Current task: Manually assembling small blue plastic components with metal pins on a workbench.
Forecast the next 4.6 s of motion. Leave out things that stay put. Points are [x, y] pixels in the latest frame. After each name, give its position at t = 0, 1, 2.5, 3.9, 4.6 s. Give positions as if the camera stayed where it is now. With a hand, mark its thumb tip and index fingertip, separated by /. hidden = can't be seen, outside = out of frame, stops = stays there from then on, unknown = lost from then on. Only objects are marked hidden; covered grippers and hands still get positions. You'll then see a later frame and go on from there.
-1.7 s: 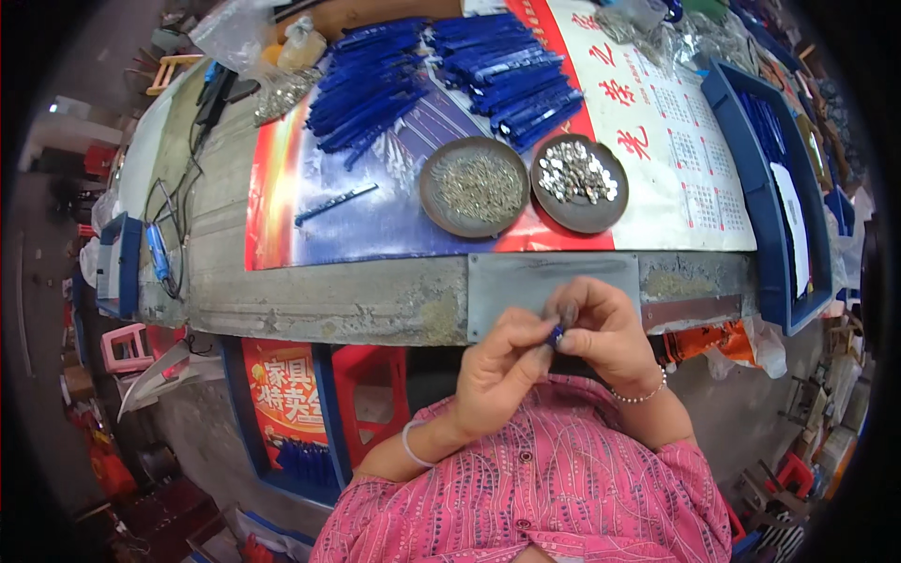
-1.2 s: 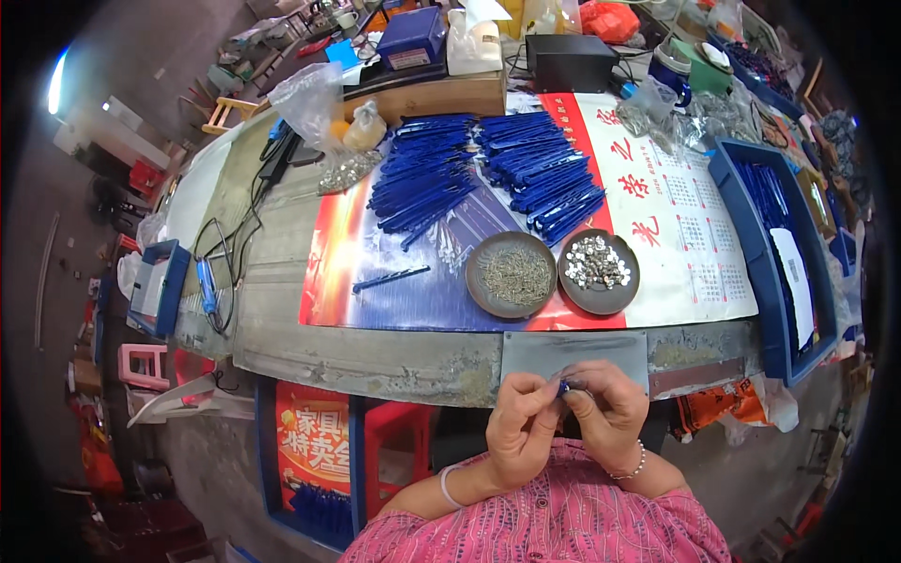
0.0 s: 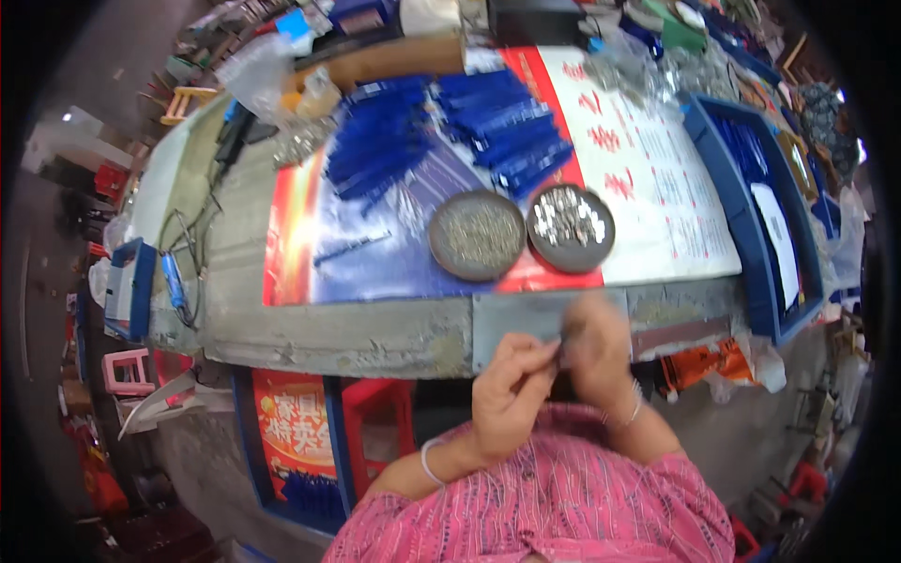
blue plastic eyeglass temple arm: [559, 348] [531, 351] [502, 307] [550, 345] [515, 388]
left hand: [543, 375]/[553, 352] [523, 374]/[515, 362] [523, 324]/[544, 308] [536, 365]/[538, 337] [511, 351]/[530, 338]
right hand: [581, 312]/[584, 321] [530, 348]/[545, 351] [649, 322]/[648, 325] [538, 345]/[552, 342] [562, 326]/[550, 342]

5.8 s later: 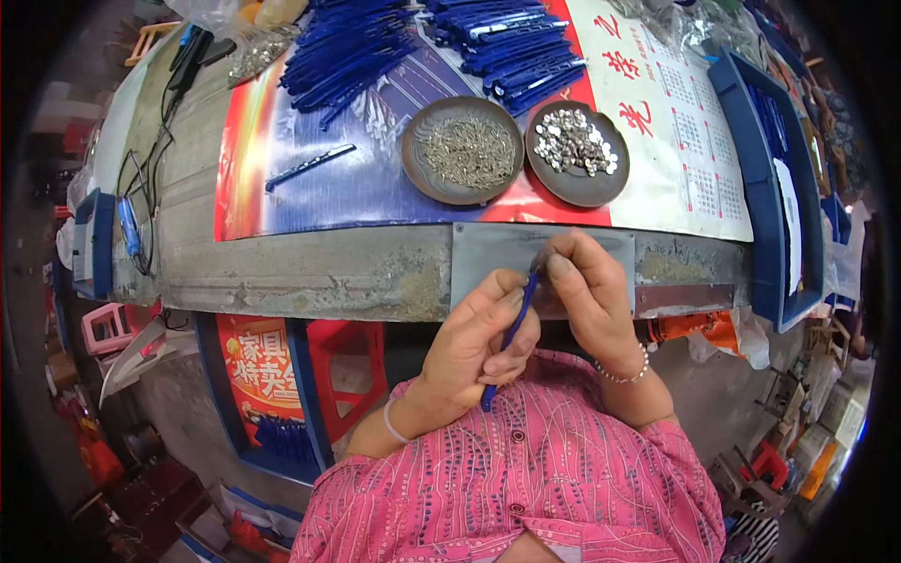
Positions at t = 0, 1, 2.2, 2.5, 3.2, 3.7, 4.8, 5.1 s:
blue plastic eyeglass temple arm: [512, 332] [529, 281] [520, 302] [515, 299] [515, 297] [519, 309] [499, 309] [501, 313]
left hand: [512, 295]/[529, 284] [520, 311]/[515, 285] [511, 333]/[507, 303] [504, 328]/[498, 303] [505, 323]/[503, 296] [506, 332]/[503, 312] [488, 336]/[482, 314] [487, 337]/[482, 316]
right hand: [551, 264]/[548, 271] [520, 284]/[537, 294] [507, 311]/[523, 304] [516, 305]/[527, 300] [514, 306]/[522, 300] [513, 315]/[523, 310] [494, 316]/[501, 314] [496, 315]/[505, 308]

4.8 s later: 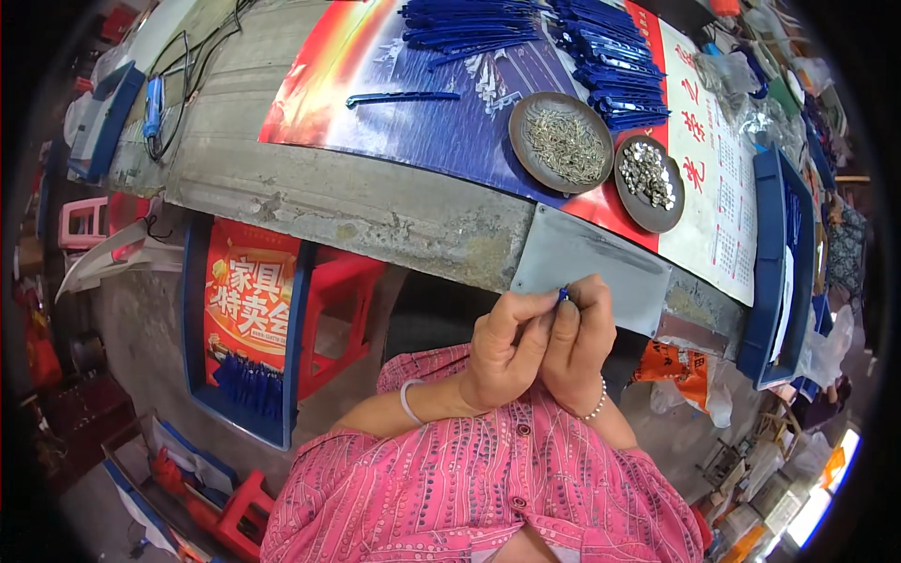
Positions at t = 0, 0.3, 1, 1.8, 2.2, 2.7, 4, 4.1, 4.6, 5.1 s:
blue plastic eyeglass temple arm: [563, 294] [568, 297] [309, 285] [229, 361] [231, 365] hidden hidden hidden hidden hidden
blue plastic eyeglass temple arm: [462, 55] [462, 55] [462, 55] [462, 55] [462, 55] [462, 55] [497, 53] [498, 122] [561, 289] [515, 272]
left hand: [545, 317]/[549, 294] [546, 317]/[551, 295] [312, 302]/[303, 284] [228, 351]/[227, 346] [223, 361]/[223, 352] [209, 329]/[207, 315] [460, 75]/[479, 46] [475, 142]/[500, 104] [539, 303]/[556, 276] [513, 289]/[515, 267]
right hand: [554, 299]/[563, 299] [560, 298]/[574, 293] [579, 283]/[548, 281] [461, 338]/[466, 321] [473, 343]/[472, 324] [467, 358]/[473, 336] [525, 353]/[533, 327] [546, 332]/[555, 293] [575, 295]/[583, 278] [575, 163]/[582, 152]

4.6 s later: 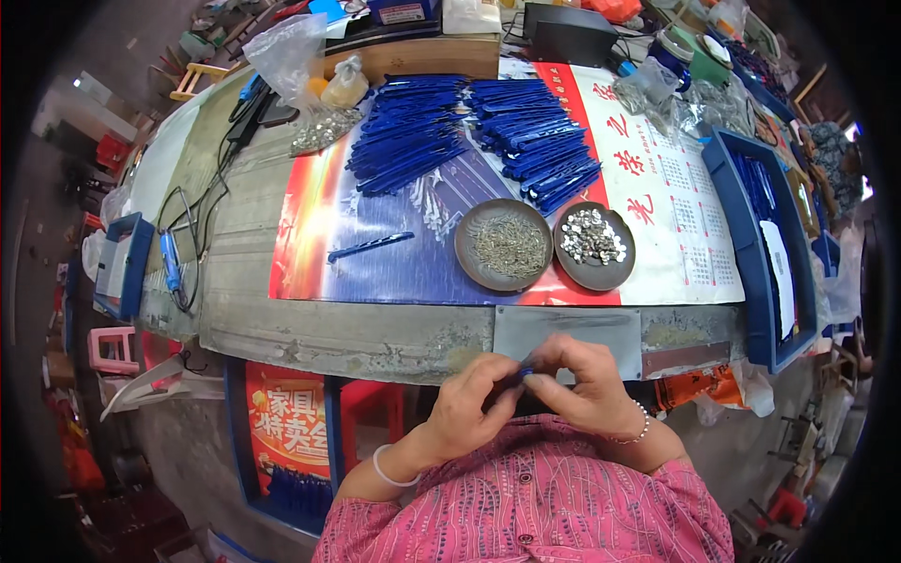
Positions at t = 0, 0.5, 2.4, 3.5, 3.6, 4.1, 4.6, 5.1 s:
blue plastic eyeglass temple arm: [522, 374] [487, 369] [503, 379] [473, 385] stops
left hand: [513, 388]/[515, 365] [488, 383]/[485, 365] [502, 380]/[502, 366] [497, 400]/[506, 385] stops
right hand: [532, 378]/[536, 361] [519, 258]/[521, 247] [522, 288]/[526, 287] [530, 384]/[539, 375] [529, 383]/[540, 374] [532, 383]/[540, 375] stops

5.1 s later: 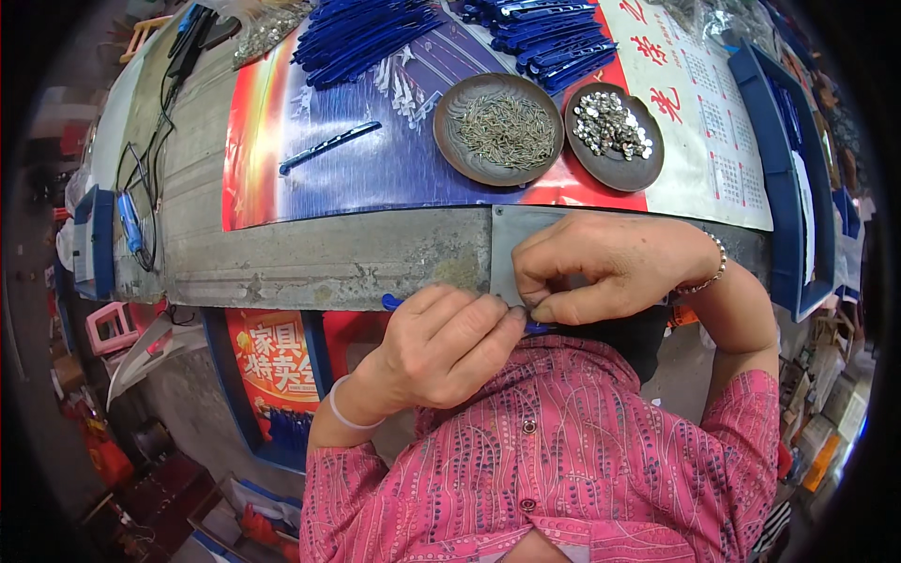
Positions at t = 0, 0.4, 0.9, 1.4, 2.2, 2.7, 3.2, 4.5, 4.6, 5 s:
blue plastic eyeglass temple arm: [467, 315] [468, 313] [516, 293] [467, 286] [524, 270] [541, 275] [548, 289] [543, 297] [544, 300] [567, 303]
left hand: [502, 337]/[513, 315] [503, 338]/[514, 317] [502, 302]/[511, 283] [472, 290]/[476, 272] [525, 286]/[526, 262] [526, 295]/[532, 264] [554, 297]/[564, 276] [534, 312]/[544, 299] [540, 318]/[542, 295] [563, 324]/[556, 301]
right hand: [549, 320]/[555, 308] [553, 332]/[555, 308] [584, 267]/[586, 241] [576, 188]/[585, 178] [604, 278]/[612, 262] [559, 305]/[570, 289] [558, 304]/[561, 286] [583, 268]/[591, 254] [583, 278]/[638, 221] [588, 273]/[658, 216]

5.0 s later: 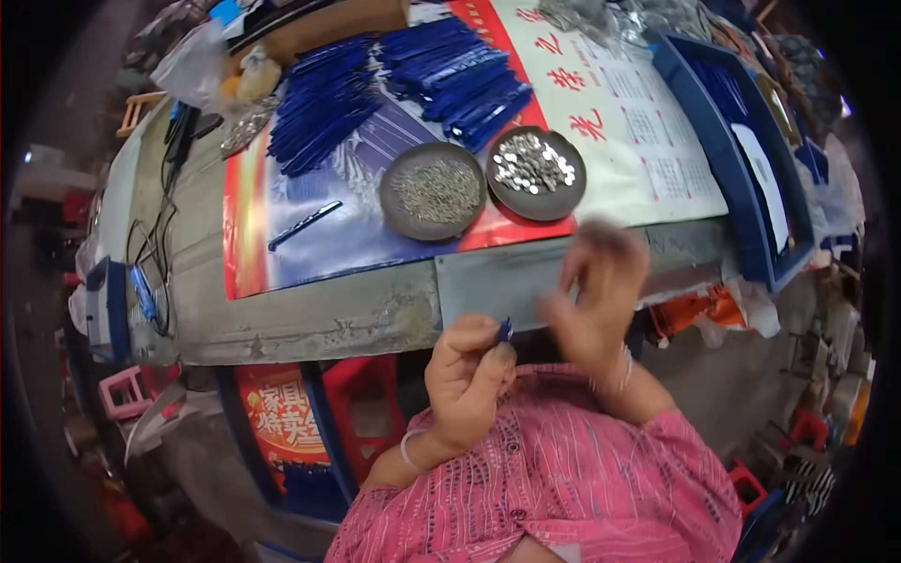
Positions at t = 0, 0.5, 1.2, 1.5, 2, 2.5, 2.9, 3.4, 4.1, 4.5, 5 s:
blue plastic eyeglass temple arm: [504, 332] [498, 339] [529, 290] [519, 258] [444, 281] [479, 270] [531, 302] [535, 311] [520, 310] [514, 319] [510, 325]
left hand: [505, 351]/[492, 332] [495, 360]/[483, 343] [530, 298]/[537, 276] [560, 268]/[572, 257] [476, 287]/[493, 277] [516, 275]/[532, 265] [522, 320]/[524, 286] [520, 340]/[520, 307] [512, 343]/[512, 321] [505, 343]/[505, 326] [505, 349]/[500, 331]
right hand: [513, 303]/[570, 240] [500, 327]/[525, 336] [635, 288]/[624, 294] [625, 294]/[624, 295] [618, 295]/[621, 295] [606, 307]/[614, 304] [541, 311]/[548, 301] [518, 316]/[537, 315] [514, 318]/[530, 316] [506, 322]/[520, 316] [513, 332]/[525, 323]

